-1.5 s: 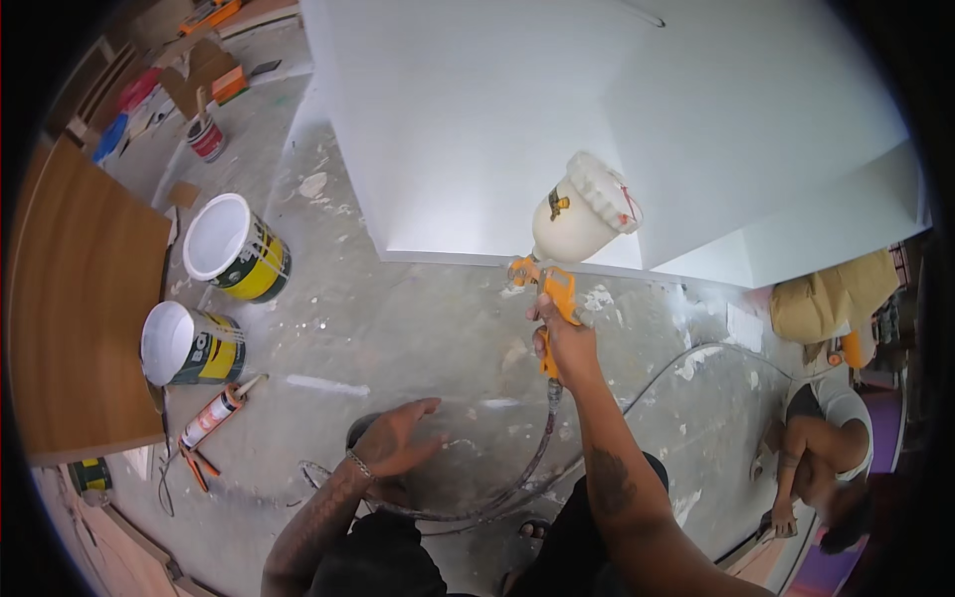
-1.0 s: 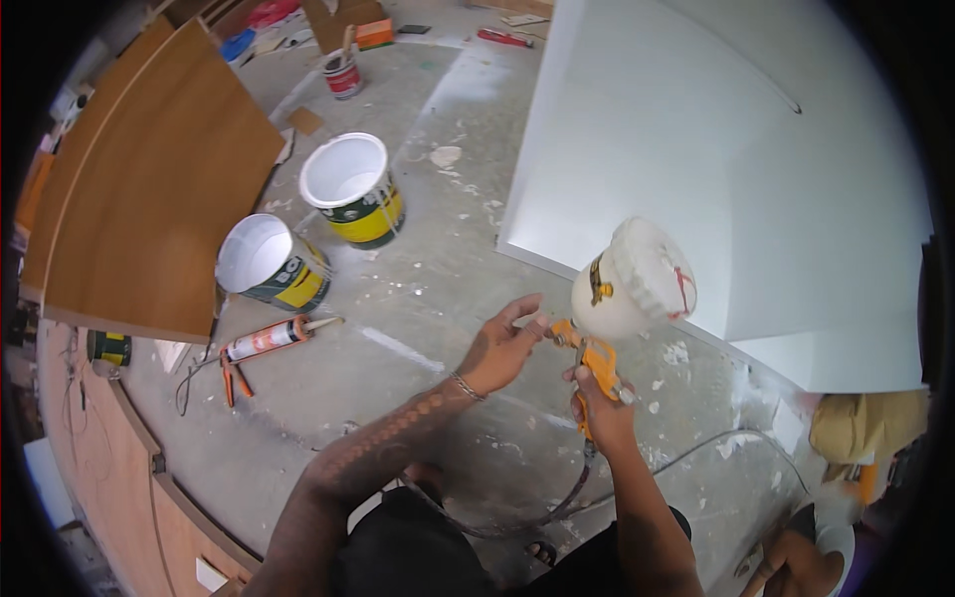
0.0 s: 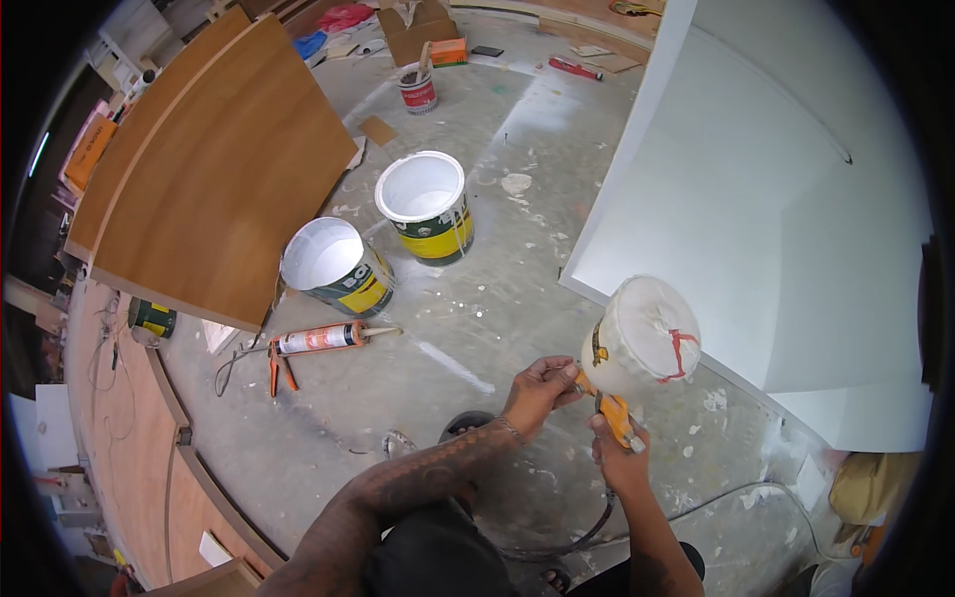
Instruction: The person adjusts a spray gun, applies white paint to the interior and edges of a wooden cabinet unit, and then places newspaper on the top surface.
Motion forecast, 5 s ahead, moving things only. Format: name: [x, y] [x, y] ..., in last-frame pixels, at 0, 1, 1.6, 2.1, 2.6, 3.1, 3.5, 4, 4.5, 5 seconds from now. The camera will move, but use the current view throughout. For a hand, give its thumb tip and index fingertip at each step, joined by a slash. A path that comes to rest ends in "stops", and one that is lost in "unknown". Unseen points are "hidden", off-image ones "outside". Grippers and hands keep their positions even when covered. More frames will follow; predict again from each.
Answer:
paint-stained air hose: [552, 552] [552, 554] [572, 550] [590, 541] [539, 552] [526, 561] [523, 562] [529, 559] stops
left hand: [572, 362]/[572, 361] [521, 338]/[532, 332] [529, 336]/[535, 333] [545, 339]/[548, 345] [542, 357]/[546, 357] [599, 409]/[607, 396] [574, 391]/[576, 378] [590, 393]/[585, 381] [586, 392]/[582, 379] [580, 389]/[574, 376]
right hand: [595, 412]/[593, 416] [591, 422]/[589, 426] [597, 421]/[596, 426] [601, 417]/[596, 422] [597, 414]/[601, 416] [599, 420]/[607, 401] [603, 420]/[608, 405] [604, 419]/[610, 402] [601, 414]/[603, 407] [596, 408]/[594, 406]

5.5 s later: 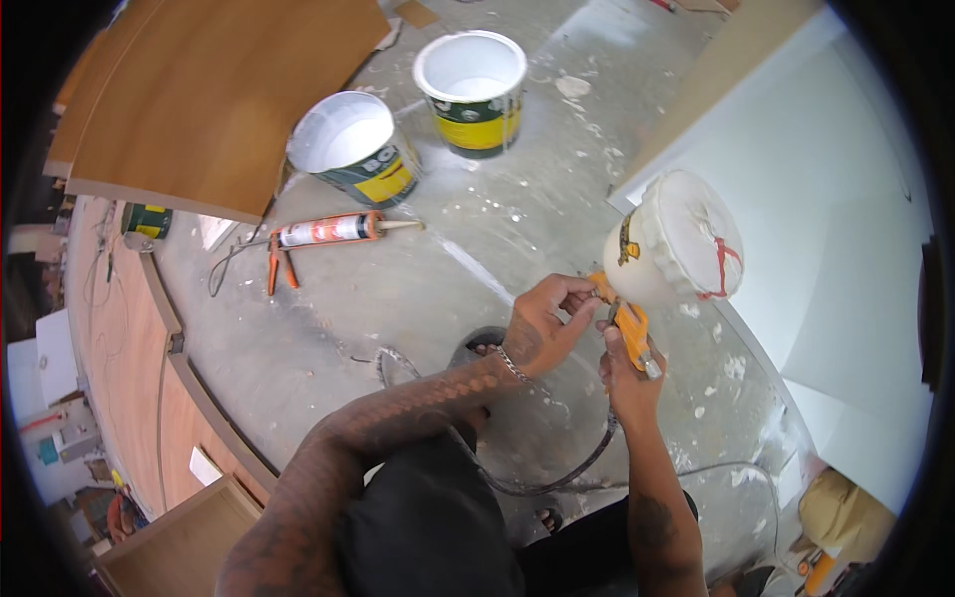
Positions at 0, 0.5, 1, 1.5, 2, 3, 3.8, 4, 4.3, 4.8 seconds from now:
orange spray gun with white cup: [645, 291] [599, 226] [598, 223] [600, 228] [601, 233] [613, 238] stops
paint-stained air hose: [530, 491] [515, 439] [519, 434] [521, 437] stops
left hand: [594, 298]/[589, 286] [553, 232]/[549, 222] [546, 230]/[542, 220] [548, 233]/[544, 224] [550, 241]/[546, 231] [560, 238]/[558, 239] [560, 239]/[558, 240] unknown
right hand: [612, 323]/[610, 316] [569, 259]/[579, 248] [566, 258]/[573, 251] [568, 264]/[575, 256] [569, 268]/[577, 260] [575, 270]/[583, 265] [578, 270]/[583, 272] [577, 273]/[584, 265] [578, 272]/[581, 277] [583, 275]/[589, 277]

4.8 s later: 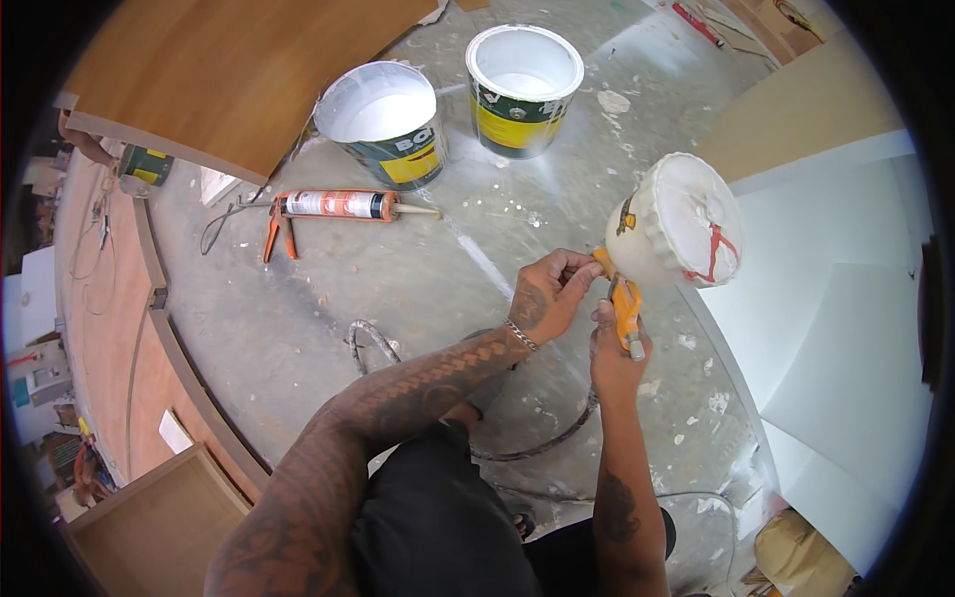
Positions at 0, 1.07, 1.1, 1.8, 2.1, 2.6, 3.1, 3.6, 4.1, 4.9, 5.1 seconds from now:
orange spray gun with white cup: [643, 273] [647, 279] [648, 279] [652, 284] [654, 292] [665, 326] [788, 367] [787, 363] [815, 394] hidden hidden
paint-stained air hose: [522, 454] [521, 455] [522, 456] [523, 457] [523, 461] [538, 489] [630, 503] [497, 423] [531, 451] outside outside
left hand: [594, 266]/[588, 264] [598, 269]/[592, 268] [598, 268]/[592, 268] [602, 275]/[597, 273] [601, 285]/[597, 278] [385, 358]/[387, 340] [452, 307]/[439, 295] [407, 137]/[395, 129] [569, 221]/[524, 195] [628, 343]/[599, 325] [621, 243]/[595, 250]
right hand: [605, 300]/[607, 301] [607, 305]/[605, 307] [606, 305]/[605, 305] [614, 307]/[607, 319] [611, 318]/[609, 316] [621, 370]/[627, 367] [754, 401]/[763, 382] [752, 393]/[755, 373] [773, 418]/[761, 412] unknown

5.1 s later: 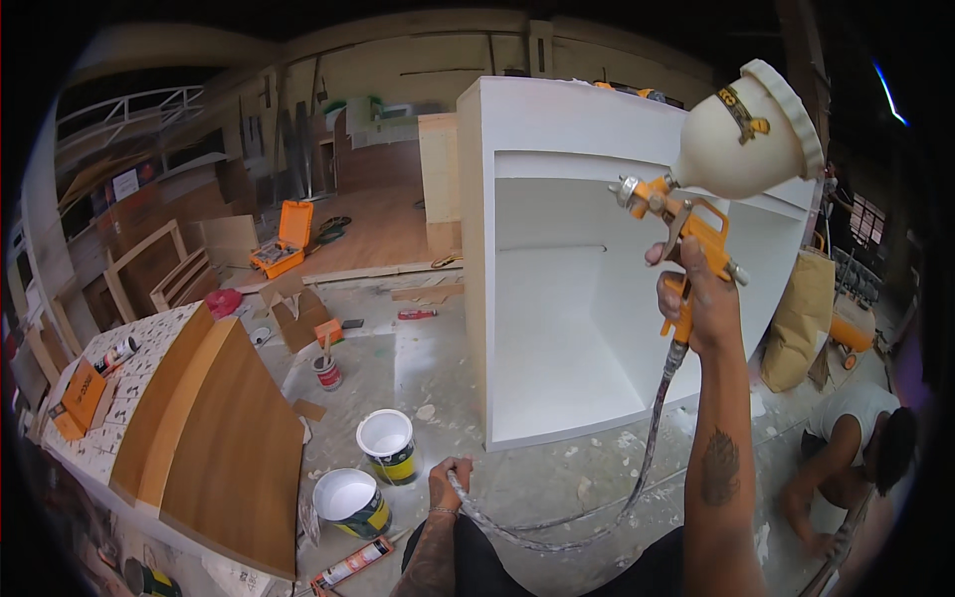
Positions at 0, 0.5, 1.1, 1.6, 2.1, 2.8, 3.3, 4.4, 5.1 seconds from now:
orange spray gun with white cup: [709, 194] [709, 177] [690, 155] [768, 189] [707, 108] [788, 151] [776, 199] [673, 349] [673, 372]
paint-stained air hose: [575, 543] [556, 526] [554, 524] [577, 515] [613, 522] [651, 489] [645, 581] [514, 567] [504, 574]
left hand: [468, 454]/[466, 466] [450, 454]/[451, 465] [448, 453]/[449, 465] [457, 450]/[457, 461] [473, 446]/[471, 456] [487, 444]/[482, 456] [503, 524]/[528, 464] [567, 363]/[567, 317] [564, 391]/[566, 358]
right hand: [690, 233]/[661, 230] [690, 211]/[671, 219] [671, 191]/[654, 203] [744, 216]/[734, 225] [705, 137]/[687, 149] [773, 170]/[769, 179] [780, 231]/[755, 229] [638, 415]/[614, 371] [635, 432]/[613, 394]

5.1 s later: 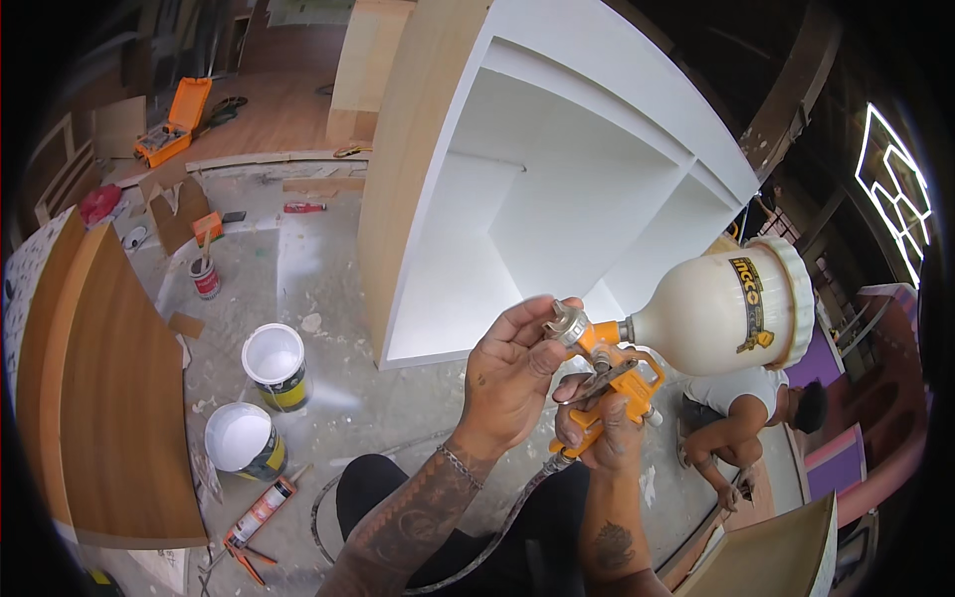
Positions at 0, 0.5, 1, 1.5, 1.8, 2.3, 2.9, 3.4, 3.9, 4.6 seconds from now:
orange spray gun with white cup: [666, 340] [669, 357] [670, 363] [671, 365] [667, 365] [667, 372] [663, 368] [626, 372] [579, 363] [577, 363]
paint-stained air hose: [485, 552] [483, 558] [481, 560] [481, 558] [485, 556] [488, 563] [491, 568] [534, 552] [551, 539] [564, 542]
left hand: [554, 344]/[550, 301] [553, 366]/[558, 311] [554, 368]/[551, 341] [547, 360]/[560, 340] [547, 359]/[564, 332] [552, 362]/[580, 323] [544, 364]/[573, 328] [531, 341]/[534, 337] [499, 334]/[501, 334] [495, 341]/[498, 338]
right hand: [625, 398]/[588, 347] [627, 414]/[586, 360] [626, 419]/[591, 366] [625, 421]/[587, 375] [628, 420]/[573, 396] [625, 430]/[588, 378] [625, 427]/[584, 382] [600, 420]/[566, 380] [561, 410]/[537, 392] [568, 409]/[539, 396]

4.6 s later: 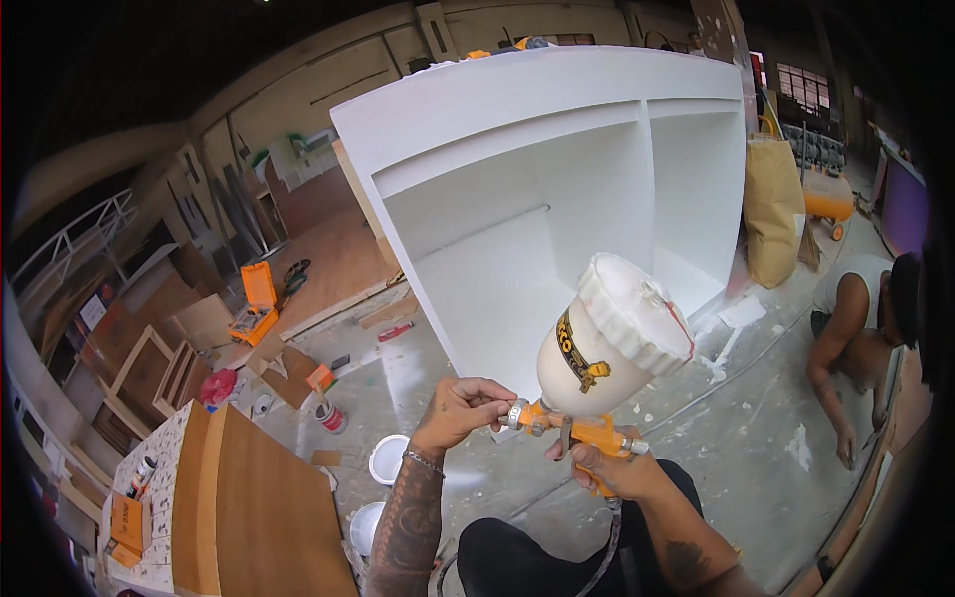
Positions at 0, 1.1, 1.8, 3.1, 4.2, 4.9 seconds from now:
orange spray gun with white cup: [579, 393] [618, 229] [584, 87] [718, 62] [717, 42] [727, 35]
paint-stained air hose: [603, 567] [593, 519] [625, 469] [696, 395] [757, 345] [758, 347]
left hand: [503, 400]/[509, 395] [576, 568]/[575, 542] [466, 501]/[461, 504] [549, 496]/[544, 491] [605, 476]/[604, 461] [584, 480]/[584, 463]
right hand: [574, 440]/[557, 434] [600, 279]/[581, 284] [595, 128]/[582, 153] [713, 80]/[716, 94] [717, 54]/[719, 66] [721, 55]/[728, 66]

